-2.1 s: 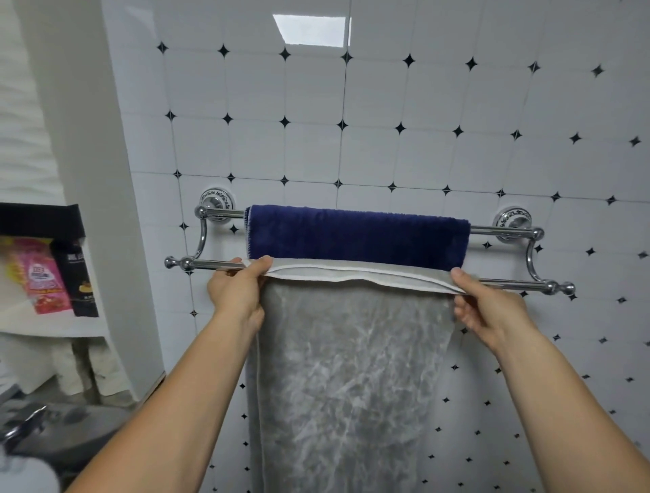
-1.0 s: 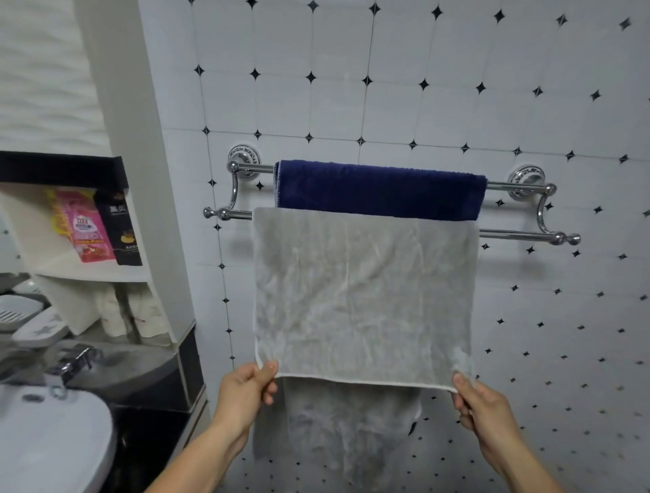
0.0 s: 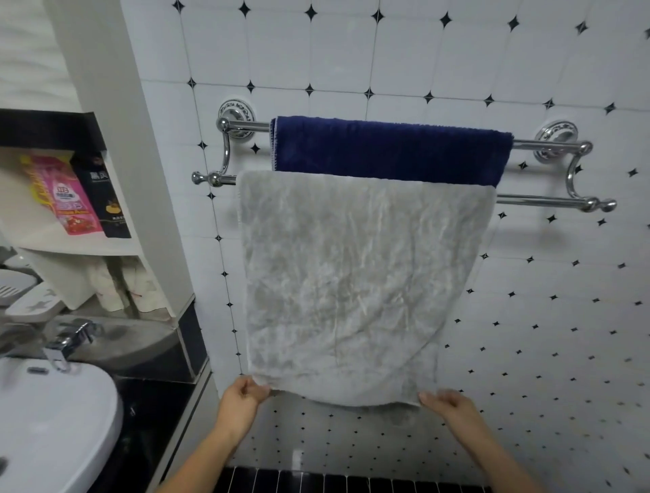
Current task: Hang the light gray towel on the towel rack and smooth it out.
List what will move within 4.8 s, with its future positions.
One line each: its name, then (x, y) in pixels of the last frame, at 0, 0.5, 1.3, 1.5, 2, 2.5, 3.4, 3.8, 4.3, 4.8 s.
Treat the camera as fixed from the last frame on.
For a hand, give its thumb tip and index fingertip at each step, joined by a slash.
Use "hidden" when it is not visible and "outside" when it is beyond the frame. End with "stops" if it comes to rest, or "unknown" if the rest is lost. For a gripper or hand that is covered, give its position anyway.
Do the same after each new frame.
light gray towel: (357, 283) (358, 282) (352, 287) (351, 290) (350, 286) (347, 298) (348, 291) (357, 288) (356, 287) (356, 294)
left hand: (268, 392)/(262, 395) (270, 206)/(267, 204) (260, 270)/(261, 273) (263, 257)/(261, 252) (266, 212)/(268, 212) (247, 161)/(259, 172) (247, 178)/(249, 181) (256, 191)/(258, 189) (245, 167)/(245, 180) (270, 267)/(270, 266)
right hand: (418, 391)/(430, 402) (447, 242)/(452, 236) (443, 348)/(438, 339) (438, 343)/(435, 320) (424, 327)/(428, 303) (471, 195)/(477, 203) (492, 195)/(486, 189) (461, 227)/(469, 230) (458, 236)/(461, 240) (413, 359)/(411, 338)

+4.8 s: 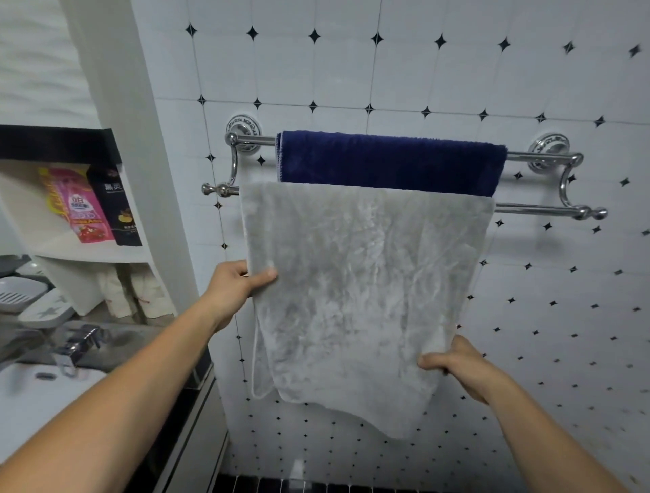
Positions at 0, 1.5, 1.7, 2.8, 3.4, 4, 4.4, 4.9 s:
left hand: (276, 274)/(275, 272) (260, 227)/(248, 225) (278, 232)/(270, 248) (271, 232)/(260, 226) (267, 226)/(271, 234) (272, 181)/(277, 191) (269, 183)/(270, 194) (273, 189)/(272, 194)
right hand: (414, 364)/(412, 343) (450, 271)/(440, 274) (480, 258)/(475, 259) (483, 249)/(469, 257) (447, 267)/(449, 272) (466, 191)/(465, 197) (492, 185)/(487, 198) (486, 229)/(495, 222)

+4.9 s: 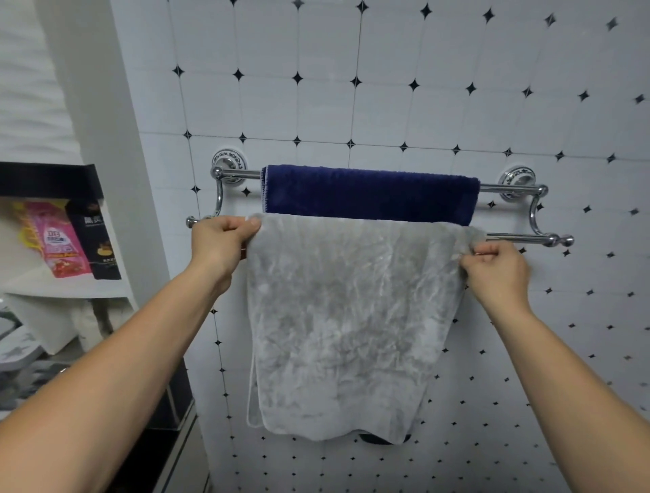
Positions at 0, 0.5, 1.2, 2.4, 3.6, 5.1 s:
light gray towel: (352, 323) (352, 324) (362, 319) (352, 316) (377, 322) (361, 316)
left hand: (258, 222)/(257, 227) (264, 233)/(260, 237) (267, 281)/(261, 291) (255, 206)/(258, 218) (275, 261)/(270, 266) (268, 263)/(269, 260)
right hand: (464, 257)/(473, 250) (468, 240)/(470, 256) (412, 337)/(424, 322) (476, 220)/(470, 228) (471, 302)/(470, 307) (456, 268)/(460, 276)

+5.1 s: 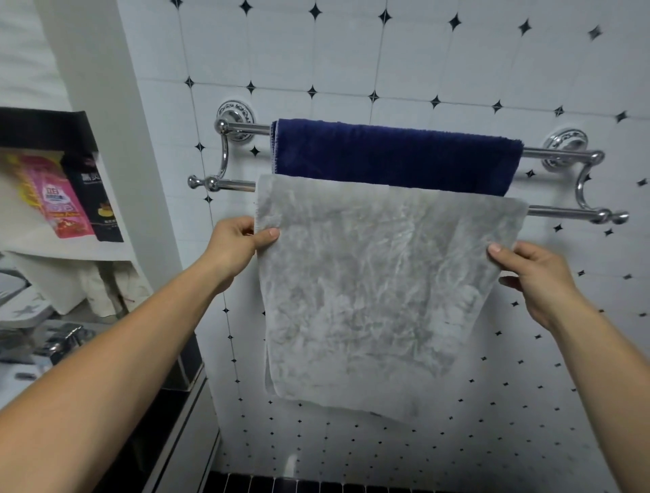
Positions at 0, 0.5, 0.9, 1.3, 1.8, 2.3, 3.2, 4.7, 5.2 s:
light gray towel: (376, 293) (375, 293) (377, 295) (379, 284) (379, 282) (376, 275) (368, 258) (355, 259) (368, 272)
left hand: (277, 231)/(278, 228) (270, 183)/(269, 208) (300, 228)/(295, 223) (302, 341)/(299, 334) (302, 393)/(283, 381) (279, 408)/(272, 402) (303, 365)/(291, 361) (286, 367)/(282, 356) (292, 339)/(287, 346)
right hand: (486, 245)/(489, 253) (523, 195)/(517, 218) (469, 253)/(464, 245) (410, 372)/(413, 352) (405, 421)/(412, 412) (419, 427)/(428, 423) (421, 430)/(427, 433) (414, 397)/(416, 391) (440, 360)/(440, 363)

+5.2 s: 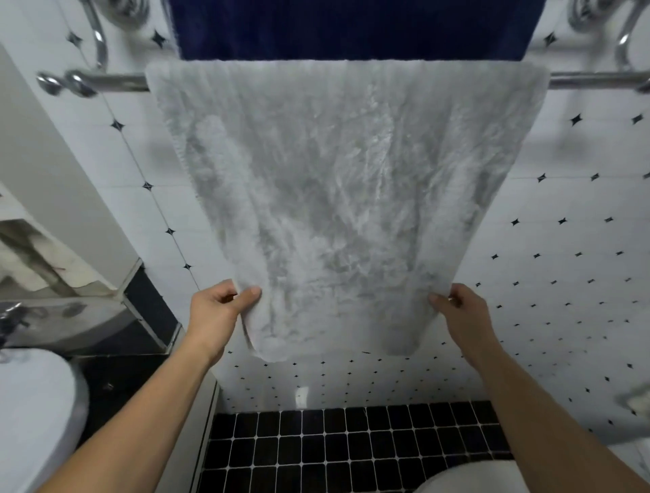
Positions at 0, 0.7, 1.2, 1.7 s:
light gray towel: (343, 201) (338, 234) (339, 230) (338, 227)
left hand: (258, 290)/(254, 299) (183, 114)/(190, 131) (181, 120)/(175, 140) (177, 120)/(180, 136)
right hand: (433, 293)/(433, 297) (524, 119)/(512, 145) (528, 91)/(529, 108) (504, 116)/(510, 133)

